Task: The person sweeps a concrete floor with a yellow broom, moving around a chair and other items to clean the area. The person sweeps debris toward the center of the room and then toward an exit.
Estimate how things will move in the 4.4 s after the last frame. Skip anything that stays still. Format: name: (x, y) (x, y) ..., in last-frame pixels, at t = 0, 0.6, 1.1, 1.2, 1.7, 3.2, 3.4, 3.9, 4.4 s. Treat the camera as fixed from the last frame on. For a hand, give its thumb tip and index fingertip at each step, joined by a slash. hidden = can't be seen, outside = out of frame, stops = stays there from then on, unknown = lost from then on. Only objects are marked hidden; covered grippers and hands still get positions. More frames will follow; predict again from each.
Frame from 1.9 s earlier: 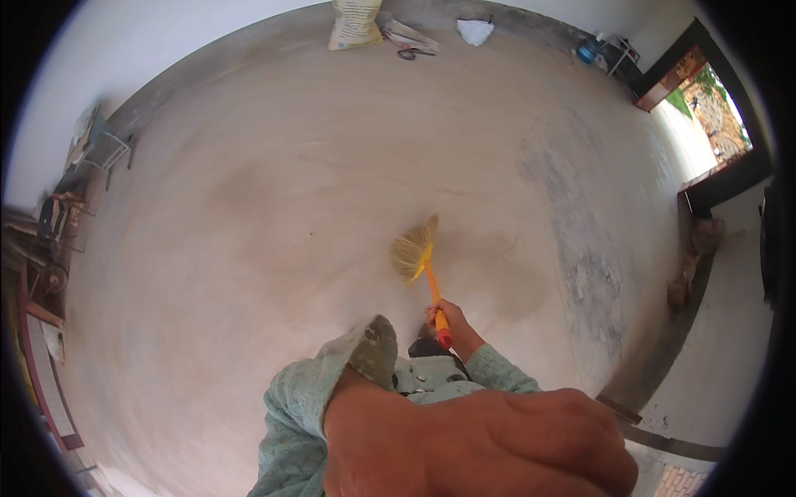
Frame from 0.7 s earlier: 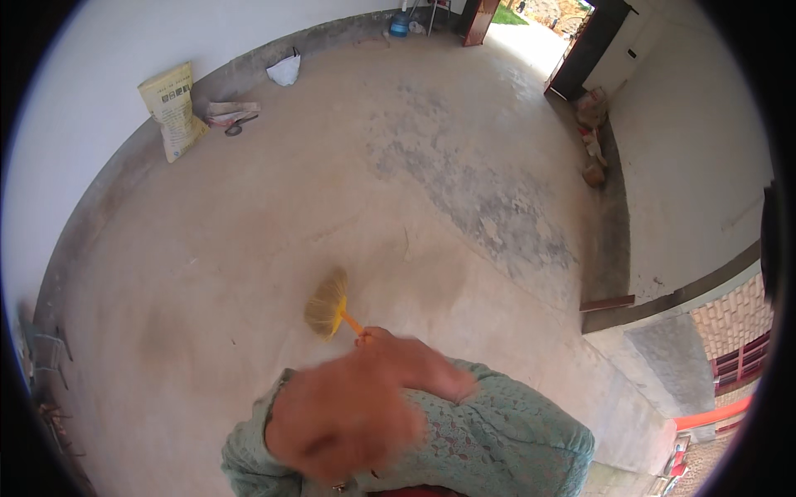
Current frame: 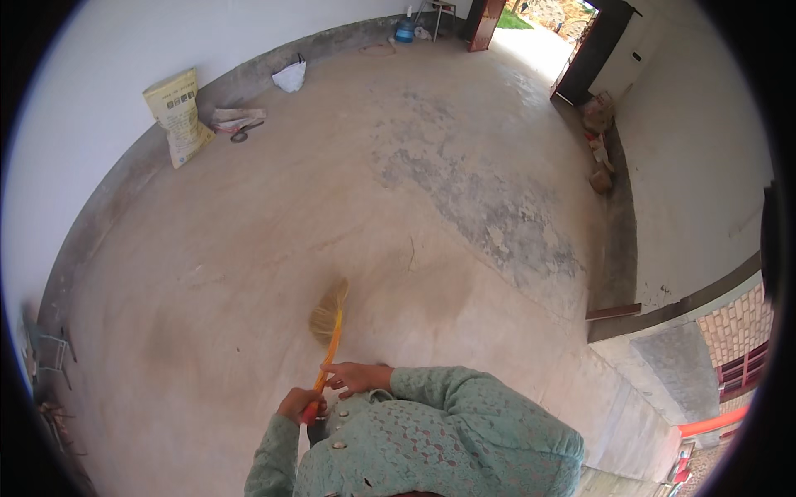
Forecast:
yellow straw broom with orange handle: (336, 333) (247, 352) (211, 435) (226, 435) (288, 352) (206, 390) (218, 347) (185, 332) (169, 404)
left hand: (321, 398)/(323, 400) (290, 479)/(287, 469) (264, 469)/(262, 471) (271, 459)/(270, 461) (316, 423)/(314, 419) (264, 423)/(265, 425) (261, 398)/(265, 402) (224, 420)/(226, 408) (215, 422)/(216, 425)
right hand: (326, 370)/(323, 379) (358, 354)/(353, 358) (367, 352)/(363, 354) (369, 352)/(365, 355) (397, 354)/(395, 358) (326, 324)/(327, 323) (335, 323)/(338, 322) (320, 300)/(320, 303) (331, 299)/(329, 302)

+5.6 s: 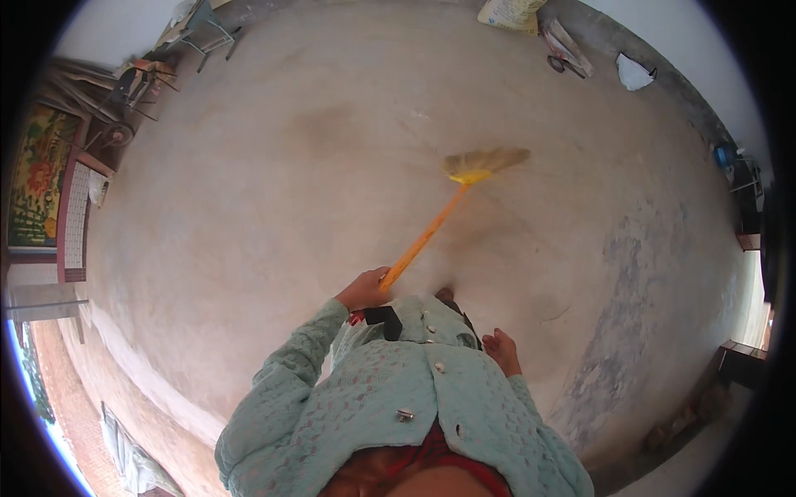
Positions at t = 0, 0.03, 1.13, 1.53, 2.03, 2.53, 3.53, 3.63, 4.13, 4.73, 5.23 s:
yellow straw broom with orange handle: (454, 201) (447, 197) (315, 168) (436, 160) (398, 104) (283, 127) (508, 126) (502, 118) (455, 140) (570, 177) (477, 90)
left hand: (388, 296)/(396, 274) (386, 294)/(392, 272) (335, 226)/(330, 225) (397, 215)/(400, 211) (340, 201)/(350, 179) (303, 170)/(301, 170) (470, 175)/(477, 164) (467, 170)/(471, 155) (359, 184)/(361, 184) (341, 198)/(344, 197) (326, 251)/(328, 251)
right hand: (499, 333)/(495, 328) (500, 332)/(496, 327) (504, 237)/(506, 236) (499, 223)/(502, 223) (511, 227)/(512, 227) (517, 239)/(517, 240) (480, 161)/(478, 162) (471, 158)/(474, 157) (472, 181)/(470, 183) (556, 202)/(559, 203) (505, 146)/(501, 137)

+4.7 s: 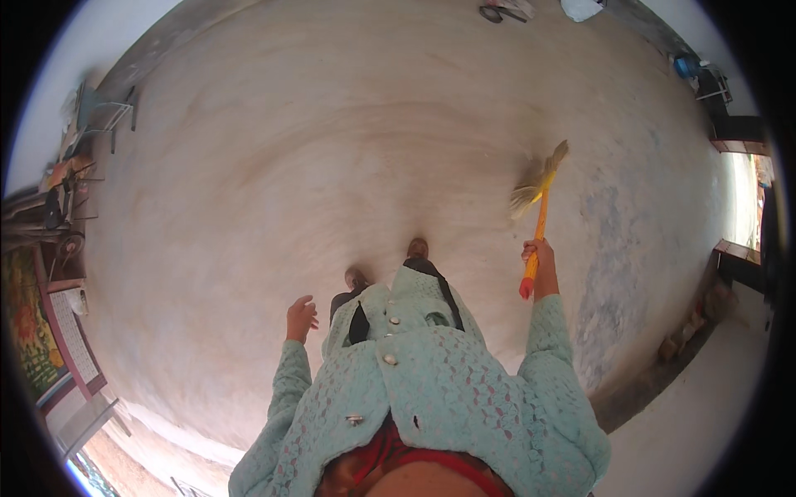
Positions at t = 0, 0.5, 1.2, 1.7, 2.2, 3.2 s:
yellow straw broom with orange handle: (544, 207) (421, 141) (397, 109) (238, 155) (312, 126) (244, 79)
left hand: (313, 306)/(314, 299) (319, 348)/(320, 342) (285, 282)/(287, 277) (303, 327)/(307, 326) (295, 303)/(297, 300) (258, 173)/(257, 171)
right hand: (530, 242)/(534, 240) (469, 218)/(462, 201) (430, 164)/(428, 157) (306, 166)/(294, 162) (365, 149)/(366, 151) (259, 152)/(269, 138)

